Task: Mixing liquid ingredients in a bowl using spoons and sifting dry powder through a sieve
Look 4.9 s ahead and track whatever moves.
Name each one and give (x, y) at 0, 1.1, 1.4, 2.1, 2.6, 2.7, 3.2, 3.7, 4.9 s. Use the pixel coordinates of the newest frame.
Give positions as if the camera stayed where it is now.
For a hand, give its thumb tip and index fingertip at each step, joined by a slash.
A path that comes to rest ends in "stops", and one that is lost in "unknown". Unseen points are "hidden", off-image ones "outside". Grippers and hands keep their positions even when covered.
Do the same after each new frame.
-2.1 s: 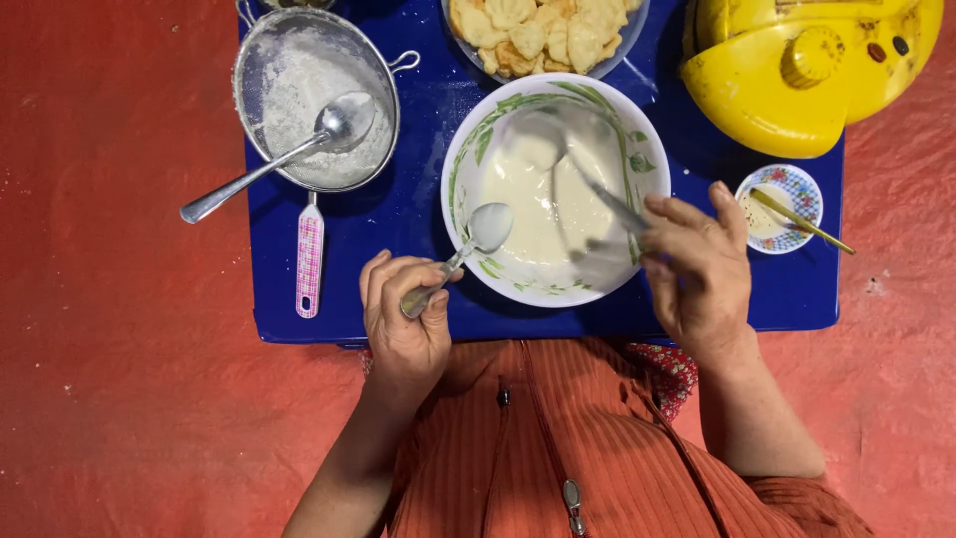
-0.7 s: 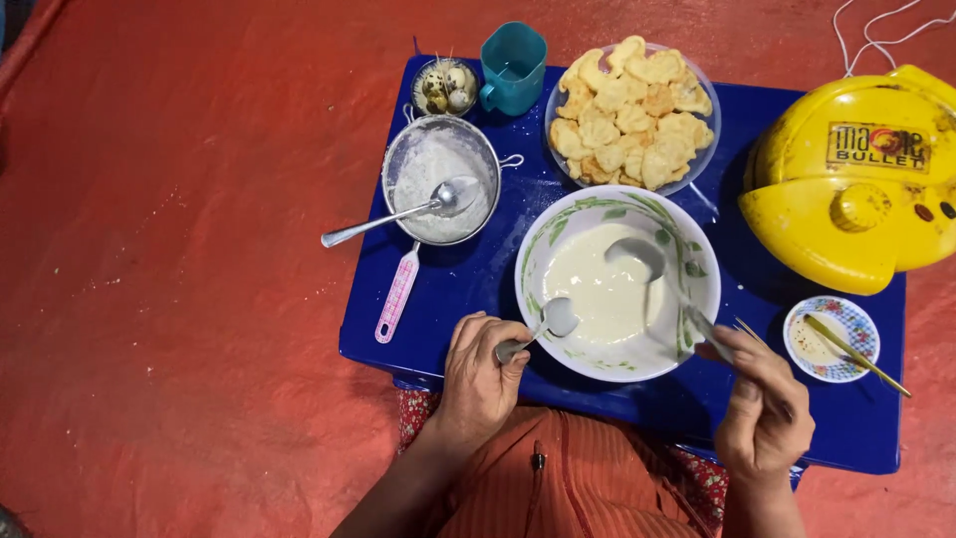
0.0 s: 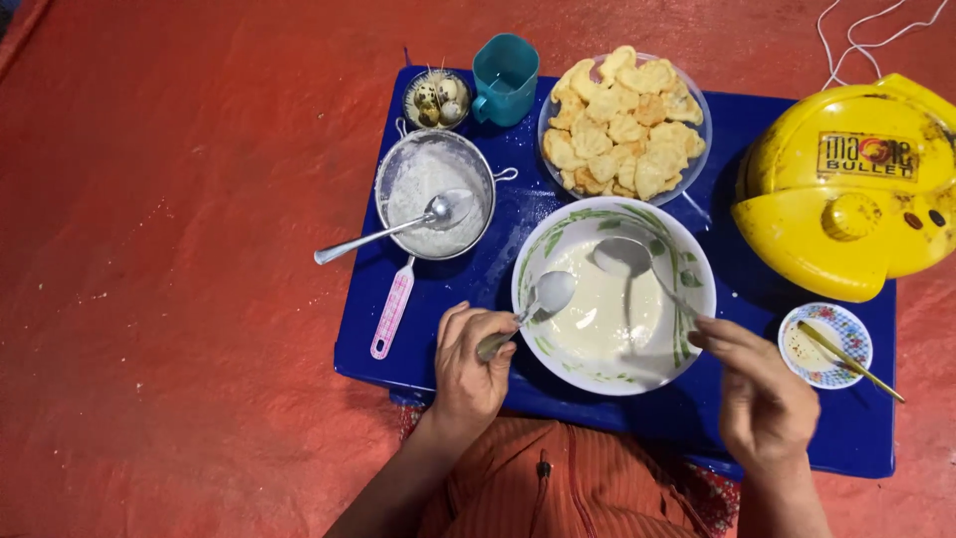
short metal spoon: (527, 312) (526, 330) (514, 321) (525, 297) (540, 343) (535, 339) (536, 302) (554, 294) (501, 296)
large metal ladle: (680, 303) (683, 304) (678, 319) (695, 354) (684, 308) (666, 296) (657, 300) (699, 350) (665, 321)
left hand: (508, 347)/(511, 326) (505, 336)/(507, 331) (485, 326)/(492, 321) (509, 325)/(508, 306) (508, 350)/(514, 346) (507, 348)/(511, 344) (517, 330)/(518, 317) (539, 323)/(536, 302) (465, 328)/(466, 318)
right hand: (736, 365)/(712, 351) (749, 356)/(736, 343) (757, 342)/(745, 325) (789, 362)/(777, 347) (723, 361)/(706, 352) (704, 350)/(687, 340) (686, 352)/(663, 344) (797, 354)/(781, 342) (738, 355)/(722, 341)

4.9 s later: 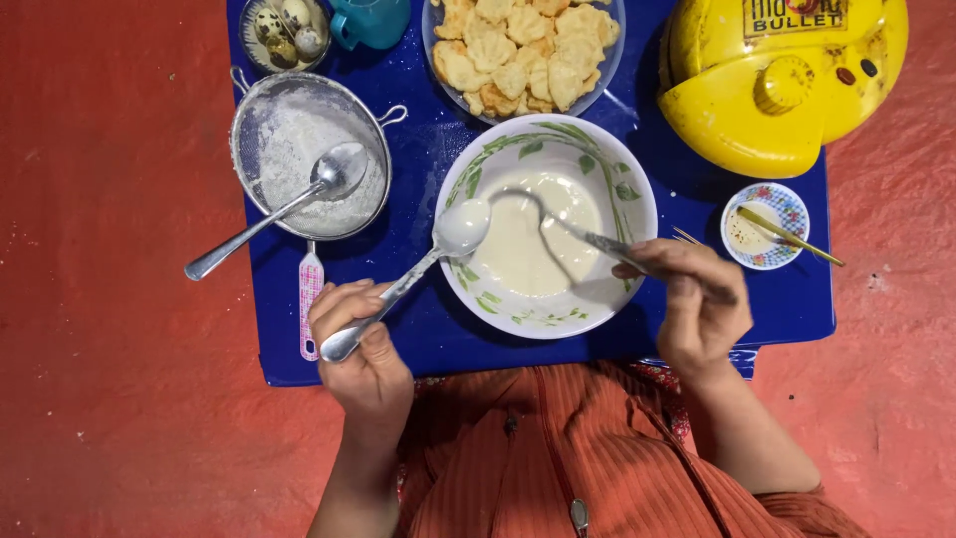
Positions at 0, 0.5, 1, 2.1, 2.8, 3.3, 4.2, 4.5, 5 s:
short metal spoon: (415, 273) (475, 270) (486, 250) (480, 254) stops
large metal ladle: (605, 245) (640, 245) (634, 200) (630, 239) stops
long metal spoon: (281, 212) (281, 212) (281, 212) (281, 212) (281, 212) (281, 212) (98, 280) (59, 303) (249, 238)
metal sieve with pink handle: (311, 169) (311, 169) (311, 169) (311, 169) (311, 169) (311, 169) (304, 192) (392, 146) (636, 132)
left hand: (381, 325)/(383, 307) (420, 297)/(433, 290) (456, 281)/(458, 270) (422, 479)/(447, 436) (386, 493)/(422, 478) (217, 301)/(198, 264) outside/(17, 343) outside (227, 271)/(233, 255)
right hand: (685, 275)/(666, 261) (738, 245)/(715, 227) (729, 189)/(713, 166) (756, 276)/(794, 227) (788, 339)/(826, 296) (658, 352)/(663, 324) (301, 343)/(295, 311) (440, 341)/(417, 307) (642, 321)/(656, 241)

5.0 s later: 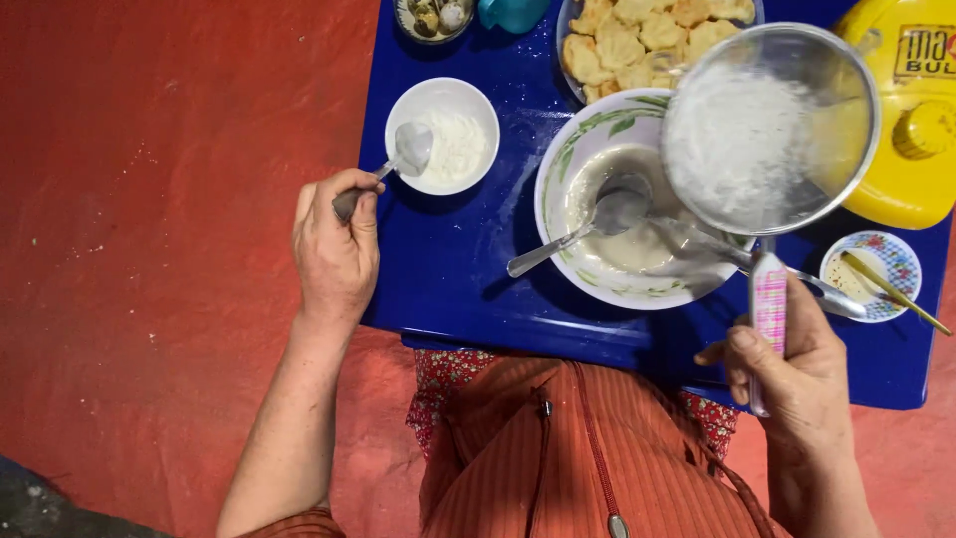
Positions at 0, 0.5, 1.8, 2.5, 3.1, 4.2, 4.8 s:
long metal spoon: (384, 170) (408, 173) (652, 232) (598, 209) (591, 213) (607, 205) (628, 201)
metal sieve with pink handle: (771, 143) (715, 155) (712, 156) (703, 160) stops
left hand: (366, 193)/(370, 181) (388, 186)/(393, 179) (624, 271)/(635, 262) (590, 263)/(600, 252) (585, 265)/(593, 260) (593, 247)/(605, 234) (609, 243)/(622, 229)
right hand: (735, 331)/(764, 258) (715, 327)/(738, 253) (715, 329)/(732, 257) (715, 334)/(733, 263) (711, 336)/(731, 265) (732, 330)/(750, 256) (741, 326)/(759, 252)

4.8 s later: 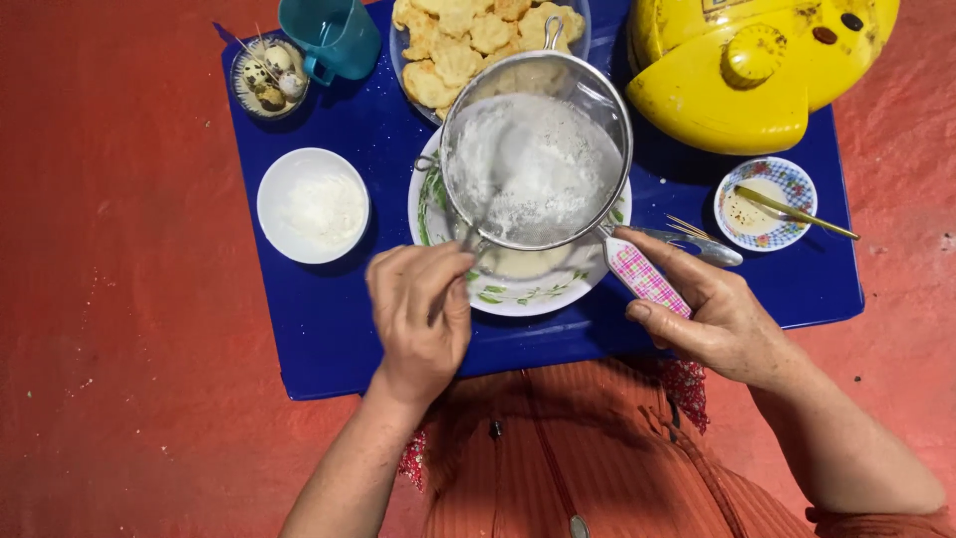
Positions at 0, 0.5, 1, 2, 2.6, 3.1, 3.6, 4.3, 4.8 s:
long metal spoon: (478, 227) (450, 246) (447, 231) (501, 244) (483, 242) (486, 255) (483, 260) (426, 279) (218, 265)
metal sieve with pink handle: (541, 160) (541, 161) (544, 161) (547, 158) (546, 159) (543, 158) (532, 172) (558, 164) (579, 150)
left hand: (457, 281)/(467, 263) (441, 303)/(454, 292) (436, 288)/(448, 268) (446, 292)/(474, 280) (437, 289)/(459, 276) (444, 298)/(466, 286) (432, 295)/(460, 285) (366, 309)/(389, 289) (171, 283)/(192, 267)
right hand: (633, 305)/(629, 229) (629, 309)/(626, 232) (632, 311)/(629, 235) (630, 315)/(627, 236) (623, 315)/(620, 236) (621, 317)/(617, 242) (617, 322)/(609, 249) (630, 322)/(629, 246) (644, 316)/(645, 237)

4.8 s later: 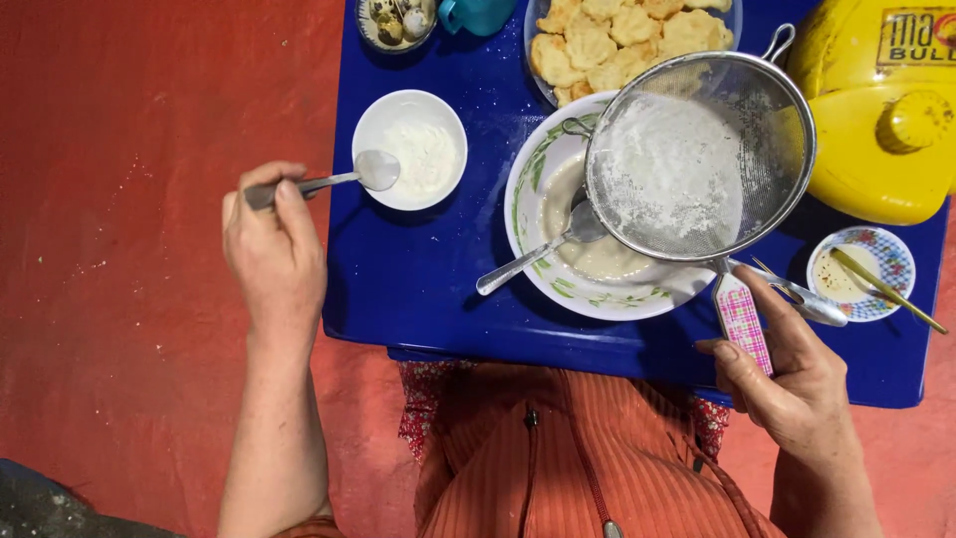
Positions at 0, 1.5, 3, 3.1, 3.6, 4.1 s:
long metal spoon: (326, 182) (614, 244) (576, 227) (588, 233) (585, 230) (569, 229)
metal sieve with pink handle: (702, 167) (668, 169) stops
left hand: (281, 188)/(301, 177) (579, 288)/(600, 266) (558, 286)/(570, 272) (570, 287)/(582, 279) (561, 284)/(574, 279) (548, 285)/(558, 273)
right hand: (722, 350)/(743, 273) (698, 346)/(716, 268) (695, 354)/(715, 279) stops

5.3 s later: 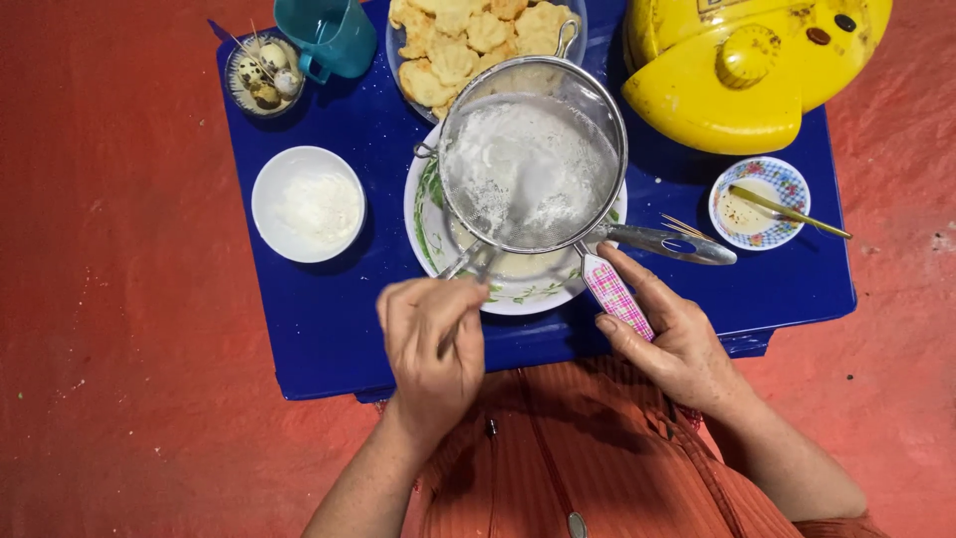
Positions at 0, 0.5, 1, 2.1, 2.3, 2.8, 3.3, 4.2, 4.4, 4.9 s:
long metal spoon: (491, 254) (441, 243) (444, 237) (419, 234) (476, 264) (472, 265) (426, 254) (221, 245) (225, 241) (201, 246)
metal sieve with pink handle: (536, 164) (537, 164) (542, 158) (562, 155) (559, 160) (554, 161) (556, 154) (557, 155) (552, 156) (551, 161)
left hand: (464, 305)/(480, 297) (437, 298)/(448, 281) (435, 285)/(448, 270) (430, 292)/(429, 267) (454, 312)/(469, 282) (455, 302)/(462, 279) (455, 288)/(454, 272) (199, 260)/(212, 244) (190, 262)/(209, 244) (141, 276)/(161, 258)

